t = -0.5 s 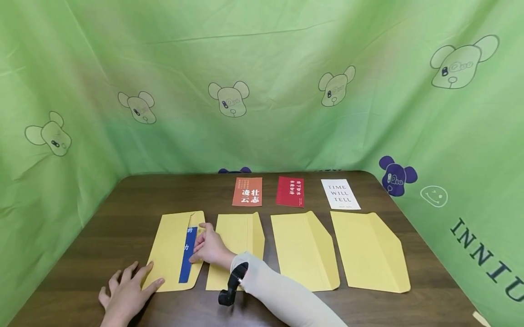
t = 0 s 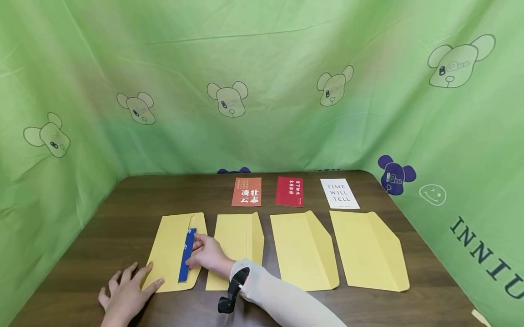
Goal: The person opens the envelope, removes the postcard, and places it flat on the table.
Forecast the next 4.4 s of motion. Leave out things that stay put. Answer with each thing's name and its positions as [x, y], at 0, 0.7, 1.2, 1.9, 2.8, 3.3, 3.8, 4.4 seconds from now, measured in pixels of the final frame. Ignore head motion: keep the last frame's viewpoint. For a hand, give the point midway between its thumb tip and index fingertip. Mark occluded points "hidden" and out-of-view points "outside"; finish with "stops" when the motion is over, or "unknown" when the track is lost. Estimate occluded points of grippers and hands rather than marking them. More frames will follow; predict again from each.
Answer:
blue postcard with white Chinese text: [186, 255] [186, 255] [191, 251] [208, 233] [212, 198] [212, 199] [211, 197] hidden
right hand: [204, 248] [206, 249] [216, 243] [235, 224] [239, 199] [239, 201] [236, 199] unknown

